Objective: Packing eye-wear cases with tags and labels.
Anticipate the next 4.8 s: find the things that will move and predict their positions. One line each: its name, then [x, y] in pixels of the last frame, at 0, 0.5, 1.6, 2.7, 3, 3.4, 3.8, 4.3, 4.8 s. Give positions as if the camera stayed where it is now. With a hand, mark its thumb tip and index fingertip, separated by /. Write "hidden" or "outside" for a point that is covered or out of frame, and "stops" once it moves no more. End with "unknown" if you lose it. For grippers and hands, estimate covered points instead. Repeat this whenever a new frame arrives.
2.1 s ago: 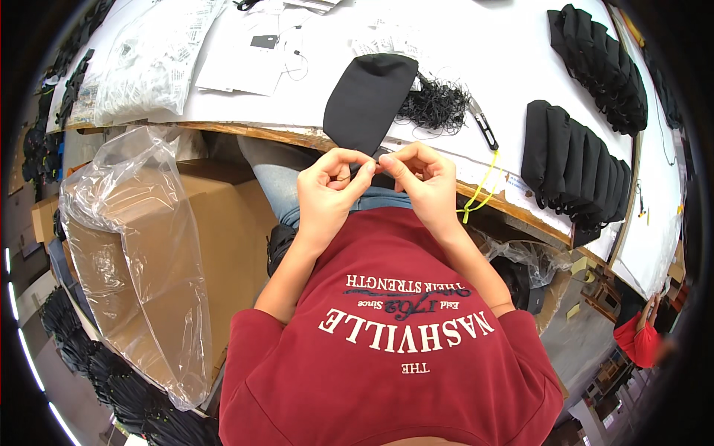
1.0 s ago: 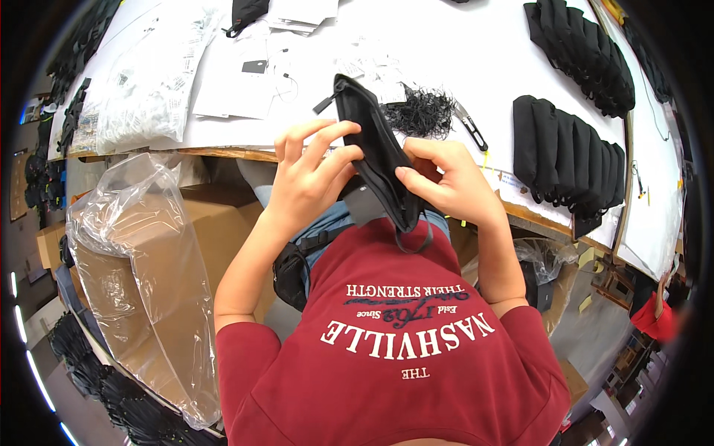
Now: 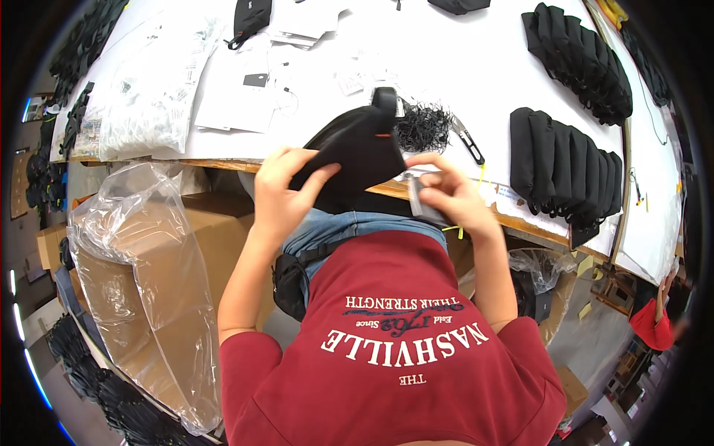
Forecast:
black zippered eyewear pouch: [355, 151] [385, 223] [403, 221] [412, 164] [406, 151] [393, 140] [378, 154] [393, 207] [387, 204]
black and white hang tag set: [424, 196] [490, 117] hidden hidden hidden hidden hidden hidden hidden
left hand: [329, 170]/[320, 160] [360, 238]/[349, 220] [382, 226]/[384, 209] [402, 118]/[410, 113] [368, 67]/[351, 40] [368, 99]/[365, 86] [358, 106]/[357, 89] [407, 159]/[416, 143] [397, 147]/[409, 139]
right hand: [426, 199]/[413, 163] [496, 117]/[482, 110] [402, 210]/[413, 207] [427, 178]/[442, 175] [429, 178]/[444, 175] [428, 165]/[440, 172] [445, 159]/[449, 168] [448, 124]/[457, 122] [438, 138]/[439, 129]

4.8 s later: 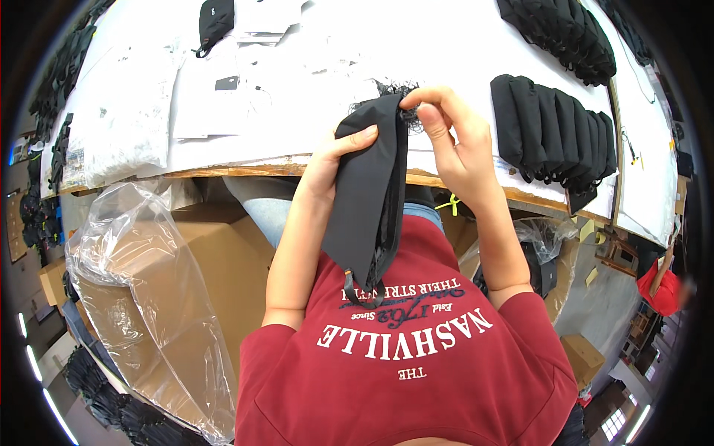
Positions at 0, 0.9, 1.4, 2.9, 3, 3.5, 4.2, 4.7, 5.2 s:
black zippered eyewear pouch: [368, 190] [379, 194] [356, 171] [358, 156] [359, 140] [401, 172] [620, 141] [608, 142] [612, 145]
left hand: [371, 130]/[384, 120] [379, 132]/[394, 123] [333, 98]/[352, 104] [315, 157]/[294, 99] [319, 140]/[307, 100] [341, 140]/[339, 138] [254, 126]/[271, 113] [245, 110]/[223, 97] [253, 107]/[220, 90]
right hand: [410, 114]/[411, 105] [422, 122]/[427, 113] [389, 195]/[388, 188] [437, 143]/[416, 139] [440, 134]/[418, 129] [438, 182]/[429, 149] [619, 161]/[629, 152] [600, 133]/[609, 125] [397, 63]/[407, 59]

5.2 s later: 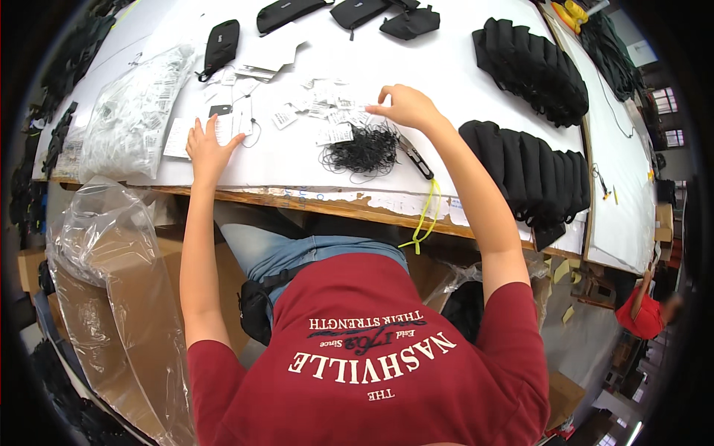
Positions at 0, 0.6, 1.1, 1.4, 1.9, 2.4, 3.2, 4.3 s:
black zippered eyewear pouch: [288, 13] [288, 13] [288, 13] [288, 13] [288, 13] [288, 13] [288, 13] [311, 11]
black and white hang tag set: [184, 136] [204, 134] [215, 130] [246, 168] [283, 177] [300, 204] [385, 61] [352, 9]
black tag string: hidden [377, 59] [373, 77] [323, 130] [314, 153] [313, 178] hidden [334, 20]
left hand: [241, 136]/[213, 116] [227, 139]/[193, 118] [206, 118]/[204, 112] [284, 168]/[256, 139] [303, 173]/[296, 163] [300, 176]/[306, 176] [325, 30]/[323, 24] [325, 23]/[324, 21]
right hand: [374, 108]/[385, 105] [387, 56]/[384, 66] [388, 82]/[382, 93] [338, 136]/[331, 146] [317, 164]/[323, 164] [320, 183]/[325, 178] [383, 43]/[380, 50] [340, 21]/[340, 22]

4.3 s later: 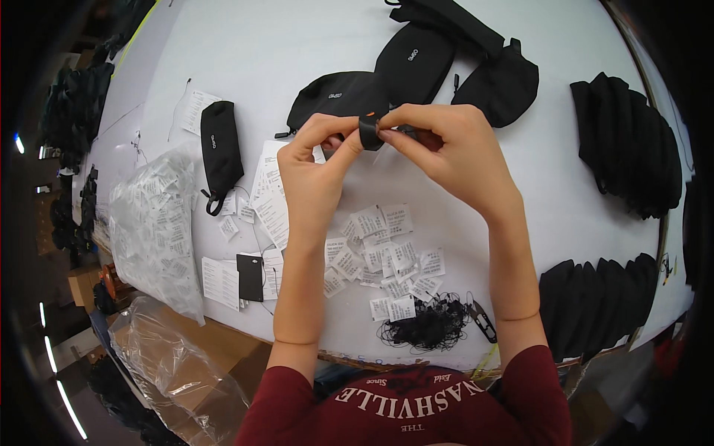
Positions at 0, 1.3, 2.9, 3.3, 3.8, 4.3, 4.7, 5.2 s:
black zippered eyewear pouch: [335, 98] [332, 111] [392, 134] [374, 87] [371, 115] [431, 159] [425, 160] [409, 149]
black and white hang tag set: [415, 136] [388, 156] [460, 203] [426, 152] [580, 47] [525, 61] [530, 59] [410, 128]
black tag string: [379, 127] [382, 141] hidden [441, 101] [519, 57] [523, 127] [515, 129] hidden
left hand: [365, 133]/[363, 125] [375, 154]/[366, 152] [393, 162]/[404, 150] [346, 126]/[331, 123] [357, 141]/[350, 126] [409, 180]/[408, 164] [404, 183]/[403, 167] [393, 184]/[377, 157]
right hand: [392, 135]/[391, 131] [392, 128]/[393, 133] [438, 141]/[426, 110] [430, 149]/[427, 95] [616, 95]/[579, 57] [535, 66]/[513, 70] [531, 59]/[525, 85] [439, 154]/[456, 151]

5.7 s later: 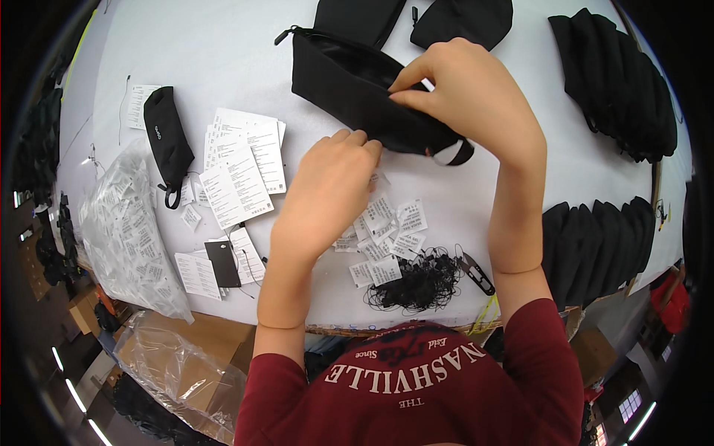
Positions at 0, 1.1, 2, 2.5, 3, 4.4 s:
black zippered eyewear pouch: [366, 95] [354, 123] [278, 79] [268, 72] [359, 112] [340, 177]
left hand: [369, 183]/[365, 165] [356, 122]/[334, 108] [263, 74]/[280, 65] [240, 79]/[252, 65] [355, 107]/[350, 88] [323, 108]/[338, 101]
right hand: [404, 94]/[415, 92] [378, 154]/[384, 115] [342, 97]/[362, 87] [387, 120]/[397, 114] [410, 20]/outside [334, 105]/[342, 95]

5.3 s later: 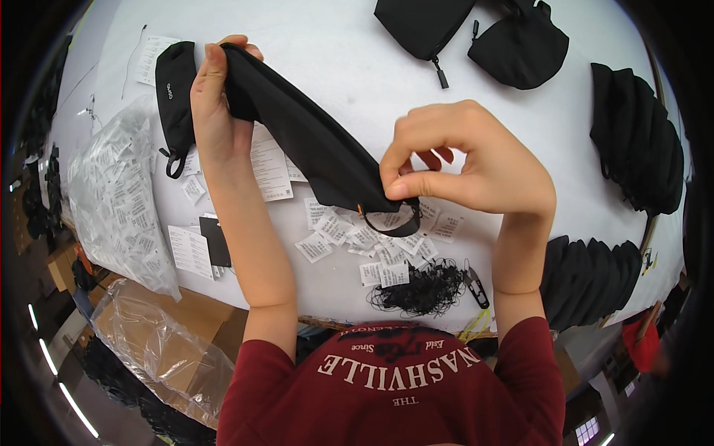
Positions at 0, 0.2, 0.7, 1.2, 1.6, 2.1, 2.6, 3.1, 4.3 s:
black zippered eyewear pouch: [307, 132] [319, 102] [420, 70] [420, 116] [568, 172] stops
black tag string: hidden hidden hidden hidden hidden hidden [413, 156] [423, 96] [448, 62]
white hang tag cards: hidden hidden hidden hidden hidden hidden [198, 255] [198, 255] [274, 105]
left hand: [197, 53]/[240, 41] [199, 51]/[232, 38] [321, 49]/[323, 22] [358, 95]/[364, 62] [434, 213]/[438, 189] [452, 255]/[451, 245] [419, 92]/[422, 112] [427, 106]/[423, 118] [250, 113]/[239, 96]
right hand: [394, 192]/[403, 180] [429, 96]/[420, 68] [451, 81]/[462, 44] [499, 120]/[493, 99] [619, 130]/[612, 108] [571, 106]/[572, 94] [447, 100]/[445, 107] [435, 83]/[432, 91] [458, 62]/[439, 94]

